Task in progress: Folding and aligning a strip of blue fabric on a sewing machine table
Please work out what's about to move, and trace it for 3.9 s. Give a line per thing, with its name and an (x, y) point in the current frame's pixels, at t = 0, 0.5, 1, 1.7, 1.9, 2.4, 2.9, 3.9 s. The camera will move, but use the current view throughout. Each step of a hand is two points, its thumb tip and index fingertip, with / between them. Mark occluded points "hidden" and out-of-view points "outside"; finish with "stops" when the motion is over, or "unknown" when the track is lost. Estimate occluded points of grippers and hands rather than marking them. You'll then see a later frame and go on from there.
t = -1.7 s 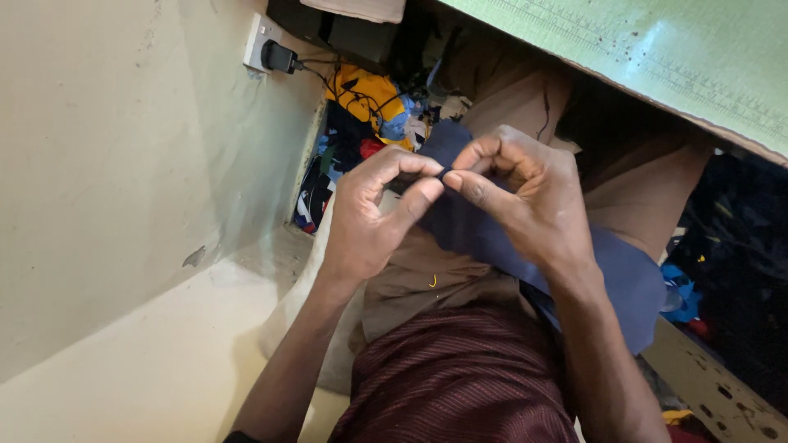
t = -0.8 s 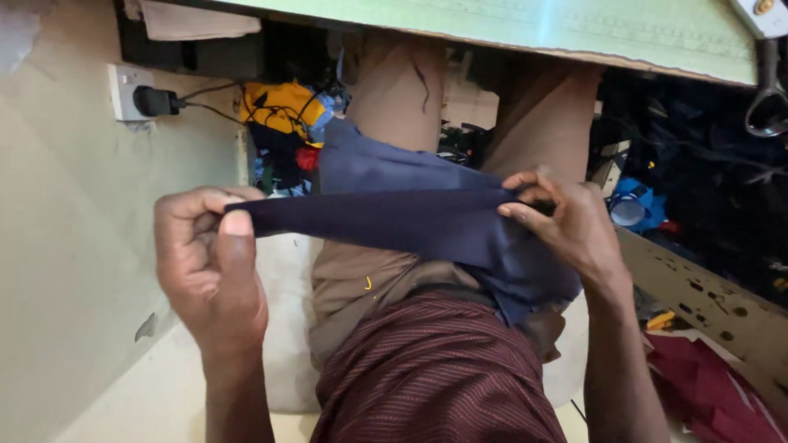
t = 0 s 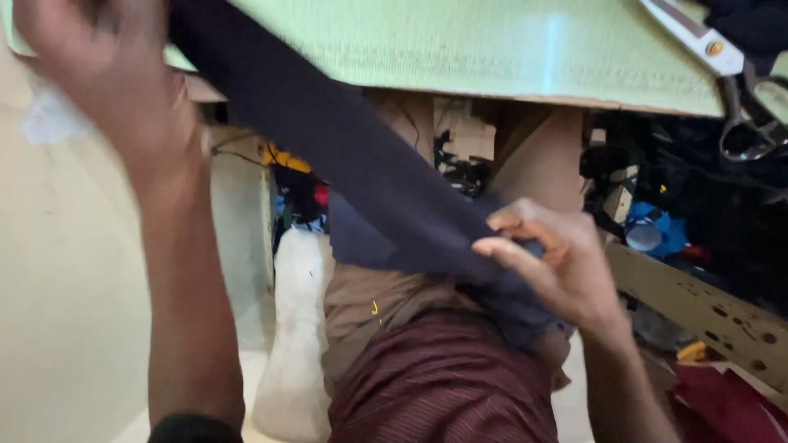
navy blue fabric strip: (351, 154) (447, 107) (443, 111) (450, 39) (453, 25) (435, 78) outside outside
left hand: outside/(141, 14) outside outside (384, 116)/(380, 105) (411, 130)/(406, 109) (415, 154)/(405, 164) (459, 79)/(471, 51) outside
right hand: (478, 250)/(486, 232) (442, 213)/(459, 229) (434, 211)/(451, 226) (441, 160)/(464, 179) (451, 134)/(450, 146) (441, 185)/(444, 184) (447, 160)/(465, 156) outside

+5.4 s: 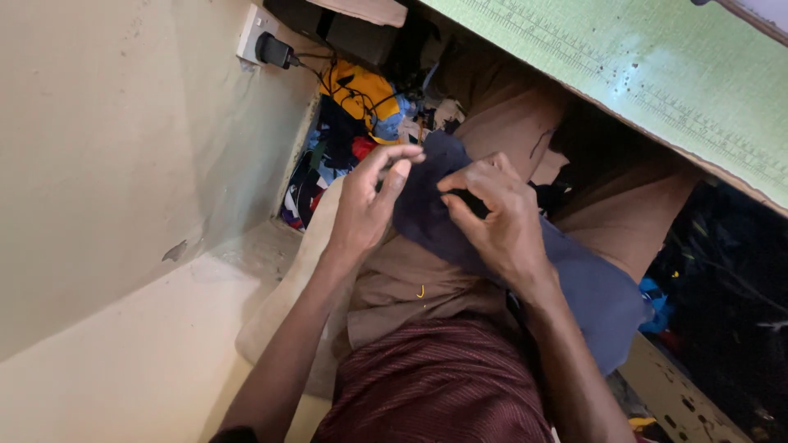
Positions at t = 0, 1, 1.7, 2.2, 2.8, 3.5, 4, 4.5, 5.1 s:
navy blue fabric strip: (548, 265) (512, 257) (500, 259) (516, 271) (516, 244) (527, 263) (536, 210) (589, 140) (572, 140)
left hand: (407, 161)/(421, 146) (468, 167)/(467, 158) (476, 183)/(488, 169) (508, 208)/(506, 184) (449, 185)/(455, 181) (463, 248)/(424, 223) (381, 85)/(345, 78) outside outside
right hand: (441, 196)/(439, 186) (488, 174)/(496, 159) (490, 188)/(501, 178) (503, 187)/(515, 182) (602, 286)/(608, 279) (604, 263)/(603, 254) (648, 294)/(653, 292) (517, 243)/(539, 273) (510, 232)/(529, 258)

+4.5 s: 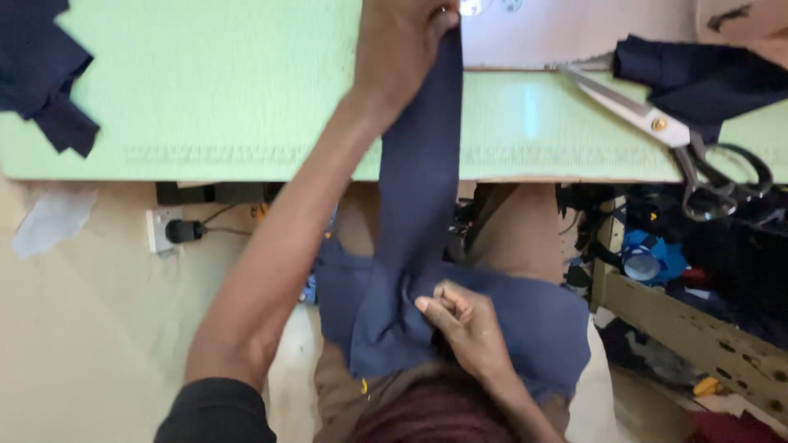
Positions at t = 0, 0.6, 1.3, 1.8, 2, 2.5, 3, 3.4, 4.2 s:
navy blue fabric strip: (416, 197) (414, 194) (416, 129) (413, 128) (414, 146) (426, 100) (424, 33) (417, 31) outside
left hand: (446, 14)/(449, 21) (457, 48)/outside (355, 198)/(362, 192) (393, 220)/(392, 224) (391, 220)/(395, 216) (439, 159)/(445, 127) (435, 114)/(456, 89) (427, 125)/(444, 107) (449, 3)/outside
right hand: (419, 301)/(450, 319) (420, 288)/(446, 304) (408, 258)/(438, 278) (432, 216)/(438, 223) (429, 244)/(437, 243) (430, 251)/(442, 262) (435, 181)/(441, 200) (460, 125)/(472, 123) (486, 54)/(474, 34)

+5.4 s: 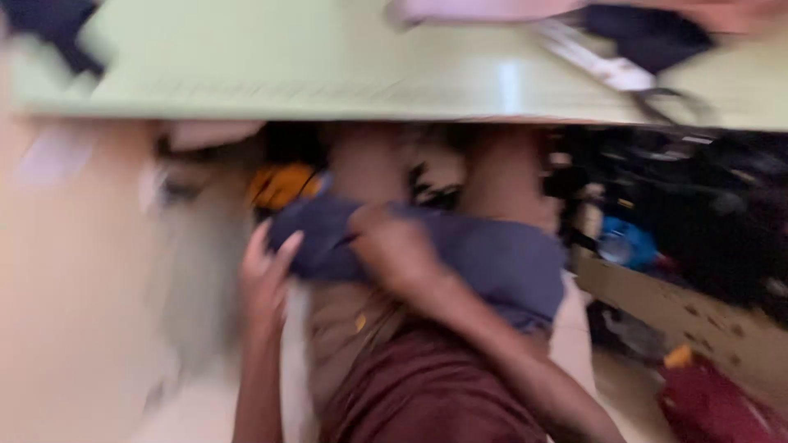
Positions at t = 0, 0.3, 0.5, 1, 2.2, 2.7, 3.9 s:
navy blue fabric strip: (456, 252) (447, 255) (442, 252) (443, 250) (392, 247) (382, 269) (381, 252)
left hand: (299, 236)/(275, 217) (301, 256)/(272, 213) (288, 253)/(264, 214) (287, 234)/(277, 225) (263, 242)/(270, 236) (265, 241)/(264, 231) (217, 242)/(222, 236)
right hand: (362, 245)/(363, 241) (323, 245)/(318, 228) (309, 233)/(297, 210) (303, 236)/(292, 204) (296, 357)/(284, 351) (278, 242)/(277, 230) (419, 248)/(418, 232)

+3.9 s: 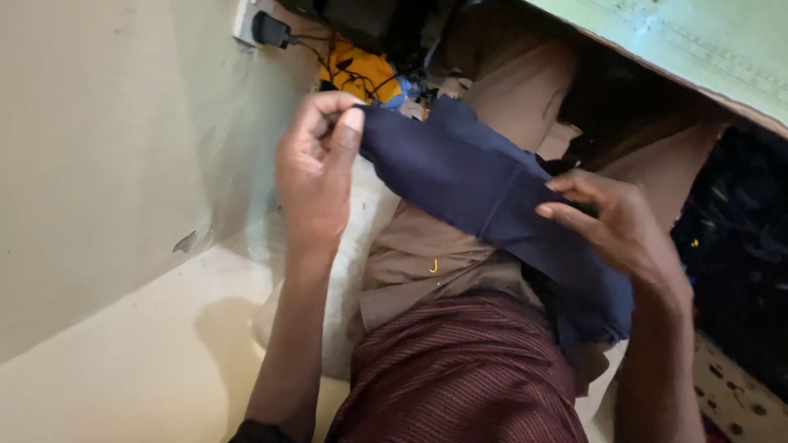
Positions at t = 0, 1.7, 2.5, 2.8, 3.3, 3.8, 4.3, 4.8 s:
navy blue fabric strip: (480, 197) (615, 91) (605, 76) (614, 66) outside (617, 50) (602, 61) outside
left hand: (353, 115)/(358, 110) outside outside outside (567, 77)/(562, 61) (576, 125)/(555, 114) (566, 131)/(553, 119) (674, 42)/outside
right hand: (541, 214)/(543, 195) (543, 198)/(566, 227) (545, 177)/(569, 206) (551, 166)/(575, 197) (601, 114)/(595, 125) (571, 167)/(574, 169) (552, 182)/(557, 172) (564, 165)/(577, 162)

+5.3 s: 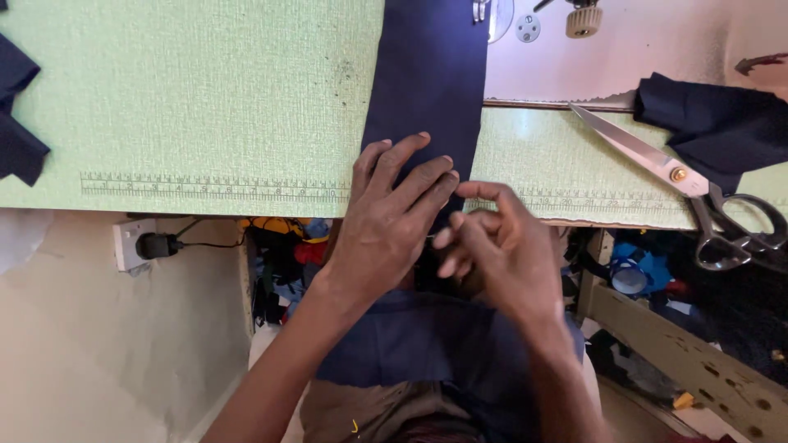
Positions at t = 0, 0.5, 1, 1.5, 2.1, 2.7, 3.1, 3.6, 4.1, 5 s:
navy blue fabric strip: (428, 92) (427, 39) hidden hidden hidden hidden hidden hidden hidden hidden
navy blue fabric strip: (437, 345) (437, 345) (437, 345) (361, 345) (429, 354) (375, 347) (369, 337) (365, 339) (352, 352) (350, 354)
left hand: (440, 199)/(452, 177) (436, 116)/(455, 96) (430, 100)/(430, 86) (311, 353)/(308, 328) (270, 350)/(273, 309) (297, 343)/(300, 339) (314, 326)/(311, 308) (318, 324)/(313, 319) (278, 346)/(271, 349) (273, 342)/(273, 333)
right hand: (455, 215)/(455, 197) (496, 99)/(483, 73) (504, 126)/(489, 113) (316, 362)/(314, 348) (320, 350)/(316, 346) (320, 352)/(320, 346) (324, 340)/(327, 327) (332, 330)/(329, 335) (337, 333)/(336, 336) (296, 363)/(296, 338)

